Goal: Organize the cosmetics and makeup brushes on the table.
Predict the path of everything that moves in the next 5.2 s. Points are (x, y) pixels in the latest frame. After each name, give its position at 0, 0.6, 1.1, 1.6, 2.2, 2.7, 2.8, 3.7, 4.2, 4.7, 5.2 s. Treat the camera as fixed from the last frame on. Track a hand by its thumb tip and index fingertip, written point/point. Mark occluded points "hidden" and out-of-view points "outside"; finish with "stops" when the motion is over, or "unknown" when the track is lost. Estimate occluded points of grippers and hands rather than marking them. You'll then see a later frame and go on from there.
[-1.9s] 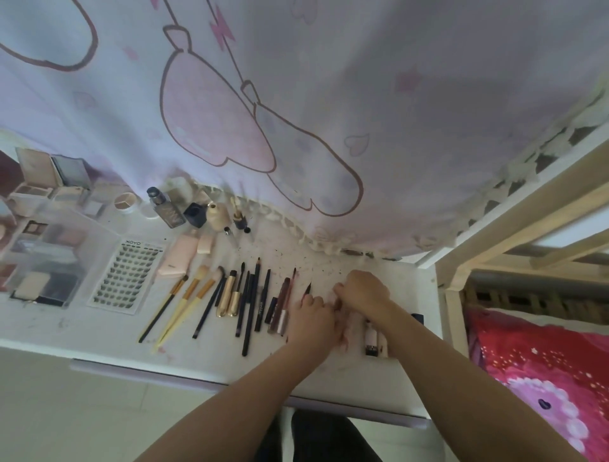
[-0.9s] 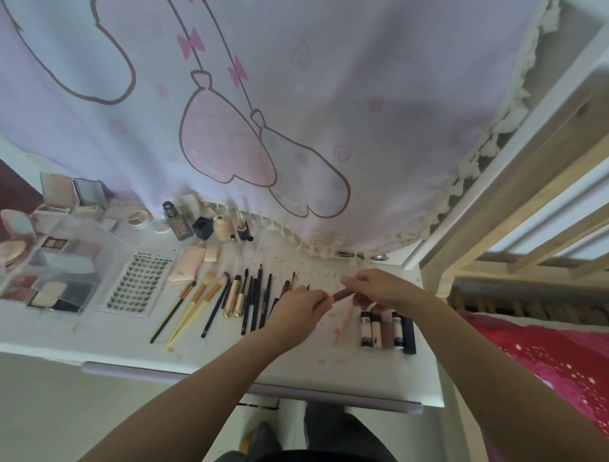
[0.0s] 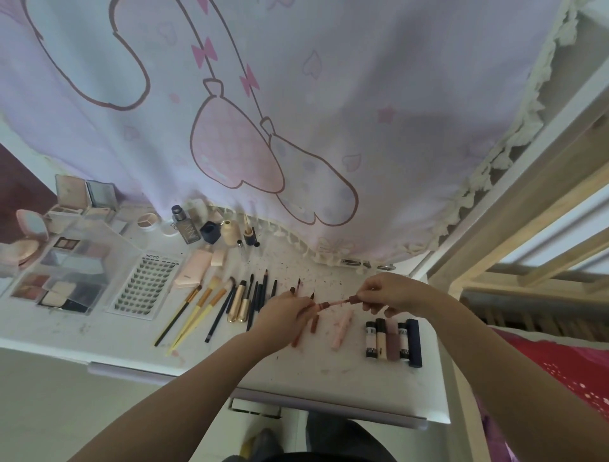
slim rose-brown lip gloss tube: (321, 307) (270, 260) (282, 257) stops
slim rose-brown applicator cap: (350, 300) (293, 262) stops
pale pink lipstick: (341, 331) (341, 331) (341, 331) (341, 331) (341, 331) (345, 316) (342, 312) (345, 310) (348, 305) (322, 288) (332, 278)
pale pink lipstick cap: hidden hidden hidden hidden hidden hidden hidden hidden hidden (356, 295) (347, 279)
left hand: (315, 304)/(314, 306) (272, 264)/(274, 265) (284, 257)/(283, 256) (286, 261)/(284, 260) (329, 319)/(323, 320) (347, 317)/(339, 322) (344, 313)/(337, 322) (343, 305)/(340, 308) (346, 302)/(343, 308) (326, 295)/(324, 291) (332, 280)/(329, 277)
right hand: (357, 294)/(357, 301) (297, 268)/(295, 265) (291, 260)/(290, 262) (288, 262)/(289, 261) (349, 289)/(351, 294) (338, 299)/(352, 317) (337, 294)/(349, 311) (348, 299)/(351, 313) (348, 294)/(352, 312) (349, 289)/(349, 293) (344, 280)/(342, 282)

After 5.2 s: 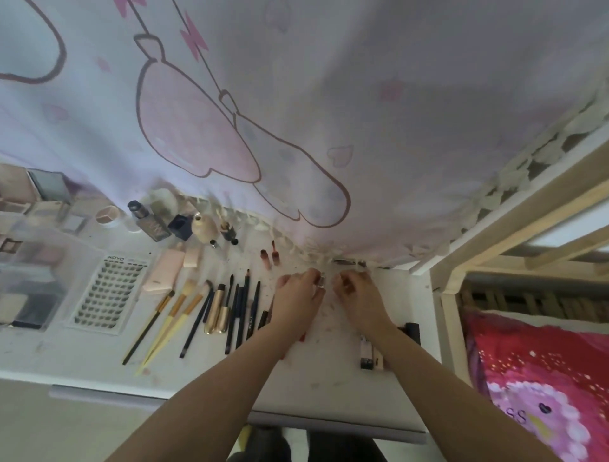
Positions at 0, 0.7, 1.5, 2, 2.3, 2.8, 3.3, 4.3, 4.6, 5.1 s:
white-labelled lip tint tube: (366, 353) (366, 353) (353, 327) (331, 324) (331, 326) (336, 325) (308, 319) (315, 308) stops
black and white applicator cap: hidden hidden hidden hidden hidden hidden (381, 321) (335, 307) stops
cream lip tint tube: (378, 359) (378, 359) (378, 359) (378, 359) (378, 359) (378, 359) (378, 359) (378, 359) (378, 359) (351, 349)
left hand: (322, 282)/(319, 277) (311, 304)/(304, 285) (354, 328)/(345, 319) (342, 322)/(333, 331) (345, 326)/(338, 329) (350, 326)/(336, 333) (314, 322)/(311, 322) (319, 306)/(315, 296) (326, 329)/(319, 324) (352, 342)/(341, 341)
right hand: (336, 281)/(334, 282) (376, 293)/(369, 287) (346, 306)/(363, 332) (336, 308)/(337, 323) (340, 311)/(344, 321) (347, 310)/(352, 326) (375, 318)/(368, 323) (332, 307)/(333, 289) (376, 295)/(370, 295) (354, 324)/(362, 338)

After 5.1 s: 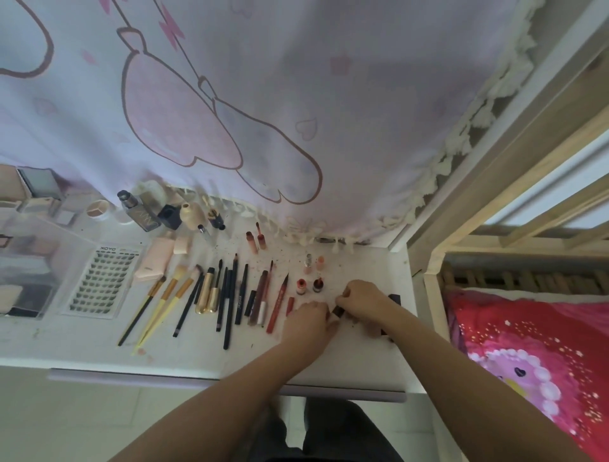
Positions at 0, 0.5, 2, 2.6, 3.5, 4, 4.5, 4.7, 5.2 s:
cream lip tint tube: (333, 317) (314, 322) (309, 312) stops
frosted mauve lip gloss tube: (372, 326) (372, 326) (372, 326) (371, 312) (370, 294) (381, 336) (383, 336) (386, 325) (388, 311)
left hand: (336, 314)/(326, 315) (318, 314)/(319, 312) (311, 310)/(308, 300) (311, 322)/(301, 294) (373, 294)/(366, 304) (382, 327)/(381, 341) (380, 335)/(375, 332) (385, 326)/(381, 323) (385, 302)/(388, 329)
right hand: (336, 297)/(344, 310) (324, 297)/(326, 309) (327, 309)/(329, 299) (343, 303)/(335, 289) (355, 279)/(374, 290) (369, 304)/(376, 315) (382, 317)/(378, 322) (385, 309)/(389, 323) (398, 304)/(389, 300)

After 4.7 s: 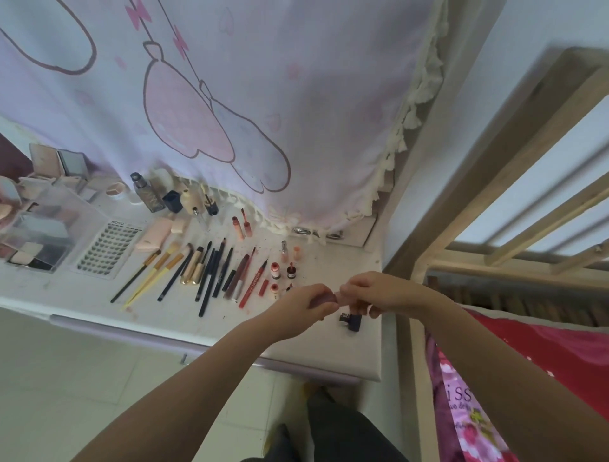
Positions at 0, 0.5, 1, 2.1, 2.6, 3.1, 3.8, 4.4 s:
frosted mauve lip gloss tube: (333, 298) (335, 287) (340, 269) (325, 261) stops
mauve applicator cap: hidden hidden (367, 258) (337, 258) stops
white-labelled lip tint tube: (346, 304) (346, 304) (346, 304) (346, 304) (338, 300) (337, 290) (337, 300) (343, 316)
left hand: (336, 303)/(335, 302) (337, 281)/(337, 305) (344, 281)/(344, 279) (328, 279)/(316, 270) (340, 295)/(329, 302) (341, 287)/(335, 298) (342, 298)/(340, 301) (343, 314)/(345, 325)
right hand: (336, 286)/(341, 301) (347, 282)/(343, 281) (367, 263)/(361, 259) (349, 267)/(348, 254) (347, 275)/(345, 281) (332, 275)/(343, 288) (341, 294)/(338, 292) (346, 312)/(347, 310)

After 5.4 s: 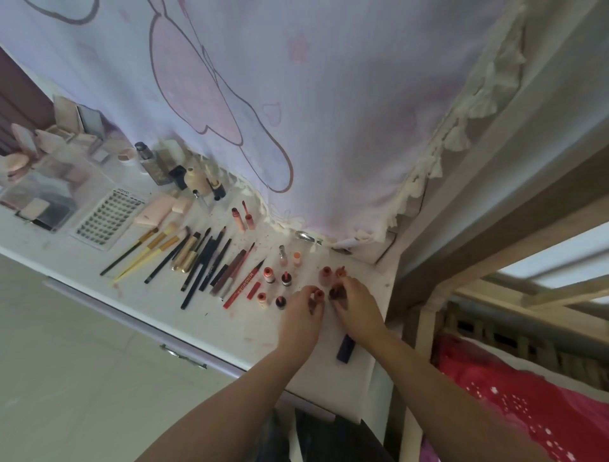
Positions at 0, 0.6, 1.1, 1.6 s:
navy rectangular lipstick: (346, 349) (347, 341) (320, 341) (305, 334)
left hand: (320, 293)/(322, 292) (354, 341)/(343, 333) (322, 348)/(316, 346) (314, 334)/(309, 326)
right hand: (329, 294)/(334, 280) (343, 315)/(356, 316) (348, 313)/(352, 330) (334, 331)/(339, 319)

